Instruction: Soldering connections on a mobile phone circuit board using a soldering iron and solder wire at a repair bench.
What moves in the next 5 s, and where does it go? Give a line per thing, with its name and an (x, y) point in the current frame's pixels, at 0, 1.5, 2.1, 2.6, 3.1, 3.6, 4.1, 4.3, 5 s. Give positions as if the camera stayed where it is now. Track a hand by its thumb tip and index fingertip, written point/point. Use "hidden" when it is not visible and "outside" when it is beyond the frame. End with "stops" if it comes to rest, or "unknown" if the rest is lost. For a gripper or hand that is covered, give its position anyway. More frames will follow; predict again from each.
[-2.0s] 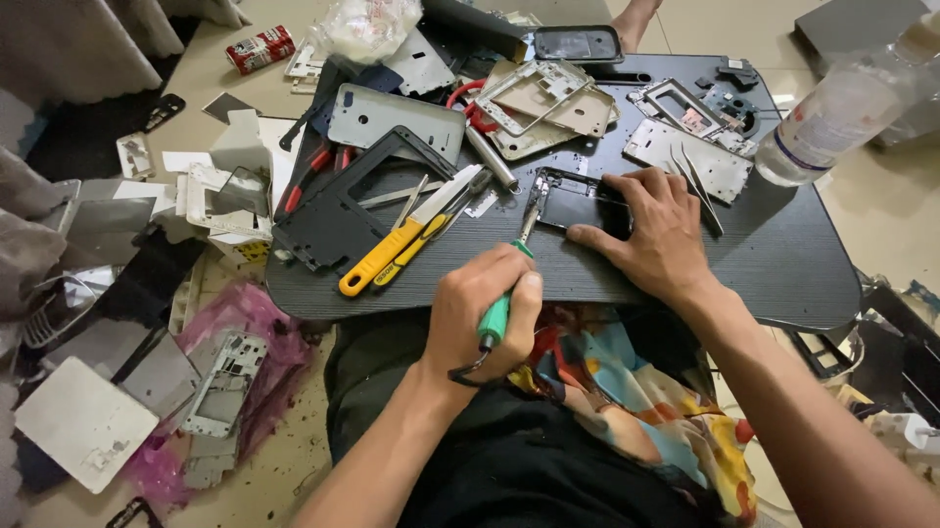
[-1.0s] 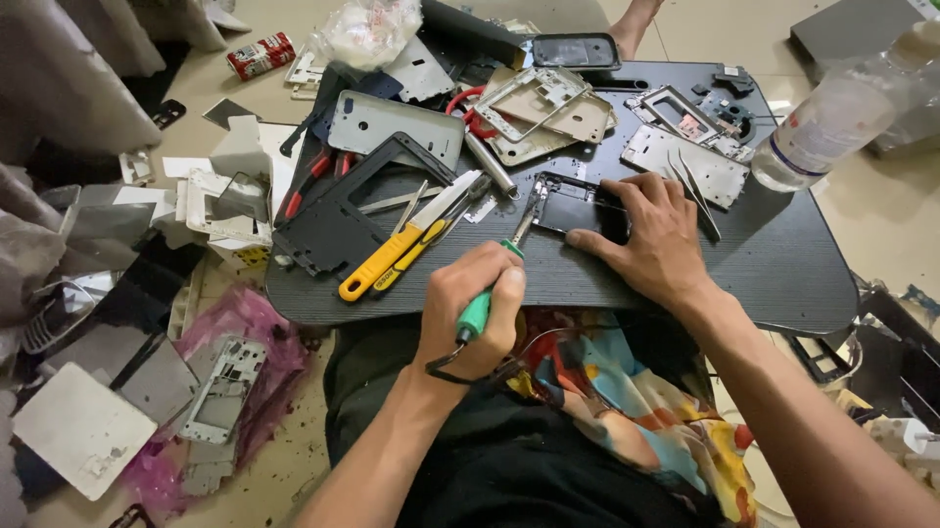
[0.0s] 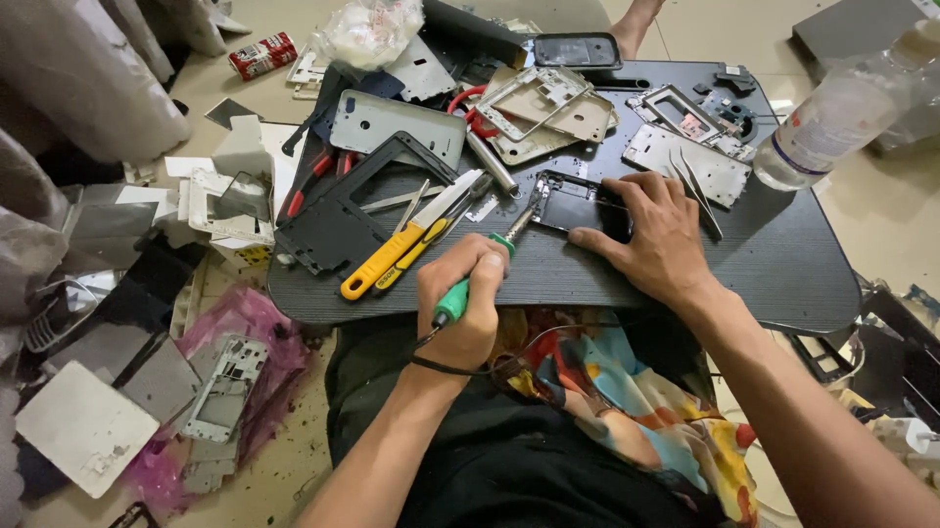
green-handled soldering iron: (486, 257) (493, 246) (491, 236) (491, 248) (484, 239) (496, 242) (492, 239) (500, 239) (487, 244)
left hand: (494, 243)/(500, 289) (508, 221)/(517, 266) (492, 222)/(502, 265) (494, 229)/(504, 276) (476, 219)/(489, 266) (498, 221)/(505, 265) (490, 221)/(502, 261) (503, 217)/(510, 266) (483, 223)/(494, 270)

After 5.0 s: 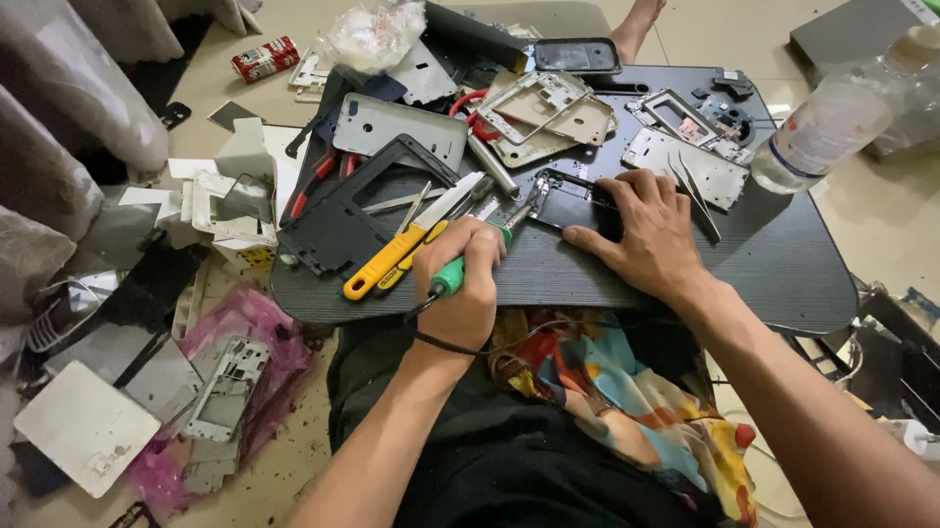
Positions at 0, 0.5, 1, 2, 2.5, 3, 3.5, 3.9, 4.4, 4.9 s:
green-handled soldering iron: (488, 243) (499, 245) (497, 250) (502, 248) (503, 237) (500, 255) stops
left hand: (484, 223)/(494, 269) (504, 222)/(505, 272) (502, 226)/(509, 276) (511, 230)/(515, 279) (511, 216)/(515, 261) (516, 247)/(518, 291) (517, 249)/(513, 294) (517, 249)/(513, 292) (511, 245)/(512, 287) (510, 241)/(512, 283)

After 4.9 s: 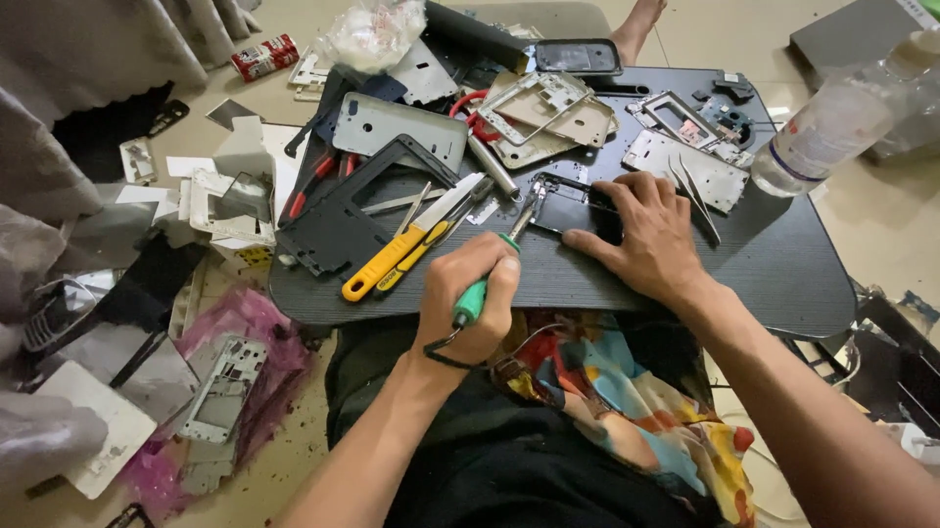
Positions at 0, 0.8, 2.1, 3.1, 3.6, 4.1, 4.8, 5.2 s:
left hand: (510, 243)/(513, 285) (507, 240)/(507, 289) (509, 246)/(511, 291) (505, 244)/(509, 296) (508, 245)/(506, 296) (513, 240)/(513, 288) (494, 241)/(501, 291) (487, 237)/(493, 286)

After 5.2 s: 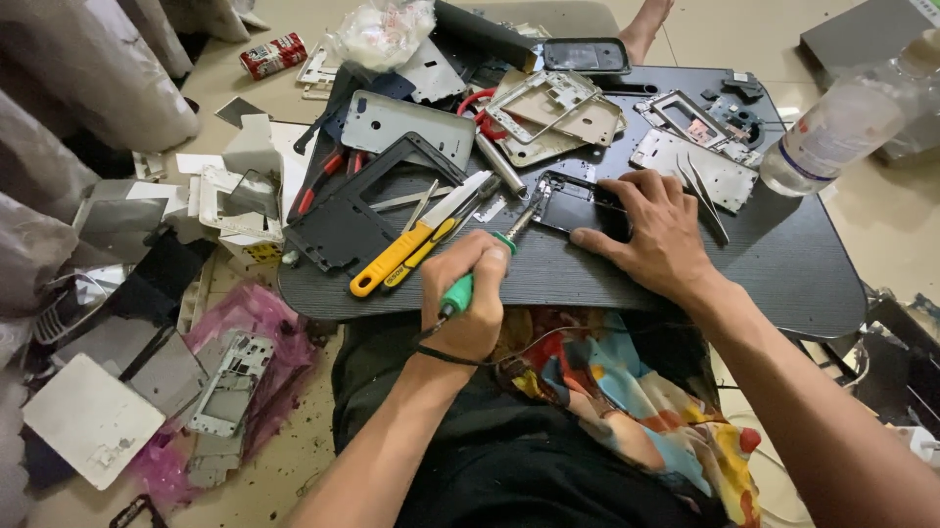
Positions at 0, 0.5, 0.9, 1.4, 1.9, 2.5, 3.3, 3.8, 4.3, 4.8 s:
green-handled soldering iron: (491, 254) (481, 250) (499, 245) (497, 254) (510, 253) (503, 252) (567, 243) (665, 212) (770, 204) (761, 206)
left hand: (496, 234)/(502, 283) (480, 236)/(484, 284) (514, 229)/(513, 276) (508, 238)/(516, 283) (519, 242)/(524, 285) (511, 235)/(513, 286) (601, 263)/(586, 268) (659, 256)/(674, 224) (712, 258)/(711, 229) (731, 256)/(733, 241)
right hand: (572, 236)/(601, 183) (573, 233)/(601, 181) (573, 237)/(602, 184) (571, 235)/(601, 181) (571, 237)/(601, 182) (571, 236)/(602, 182) (642, 208)/(640, 221) (660, 288)/(630, 288) (792, 267)/(816, 258) (781, 261)/(802, 262)

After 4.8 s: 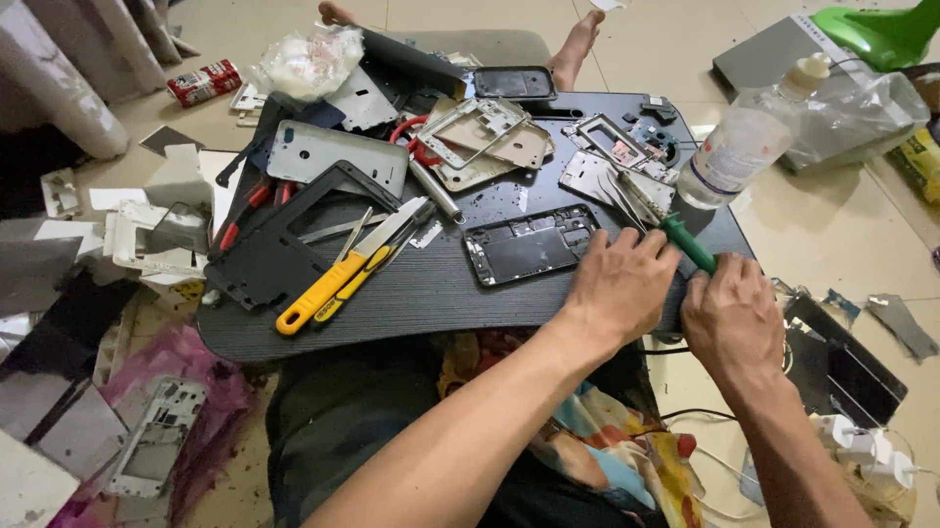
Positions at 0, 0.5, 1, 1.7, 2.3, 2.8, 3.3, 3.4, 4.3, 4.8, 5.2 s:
metal tweezers: (629, 211) (625, 218) (629, 240) (501, 289) (457, 274) (463, 273) (465, 265) (464, 265) (463, 263) (462, 260) (455, 256)
left hand: (656, 273)/(657, 259) (647, 278)/(644, 278) (518, 313)/(517, 300) (473, 252)/(474, 276) (453, 286)/(459, 264) (455, 290)/(469, 270) (457, 274)/(467, 259) (458, 282)/(470, 262) (454, 271)/(470, 254) (450, 269)/(467, 255) (448, 263)/(466, 254)
right hand: (701, 275)/(720, 275) (679, 267)/(734, 240) (635, 264)/(657, 260) (519, 320)/(505, 305) (474, 280)/(505, 217) (470, 282)/(511, 225) stops

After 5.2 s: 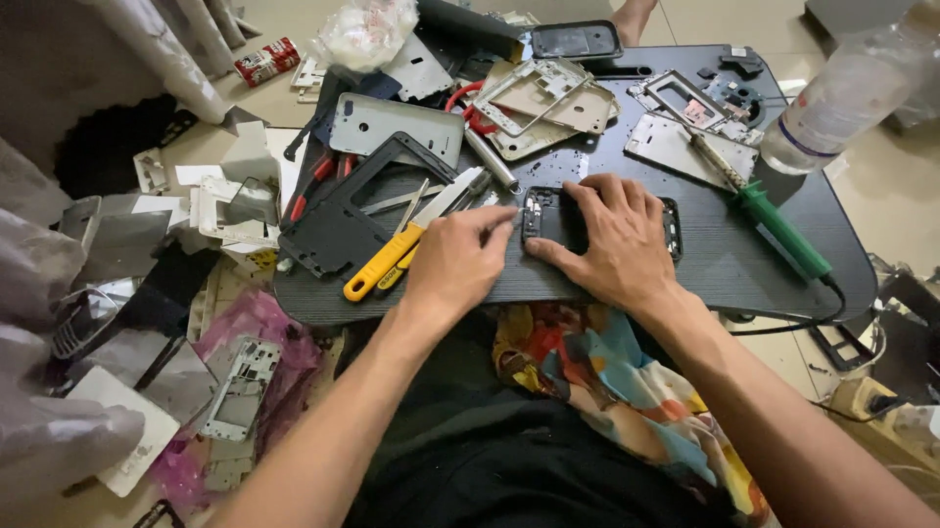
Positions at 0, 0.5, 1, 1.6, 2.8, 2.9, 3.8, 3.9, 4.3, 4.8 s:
metal tweezers: (508, 220) (526, 226) (527, 227) (528, 230) (527, 226) stops
left hand: (501, 228)/(519, 220) (509, 251)/(524, 228) (517, 249)/(522, 228) (510, 254)/(523, 225) (516, 236)/(524, 218) (514, 244)/(524, 220) stops

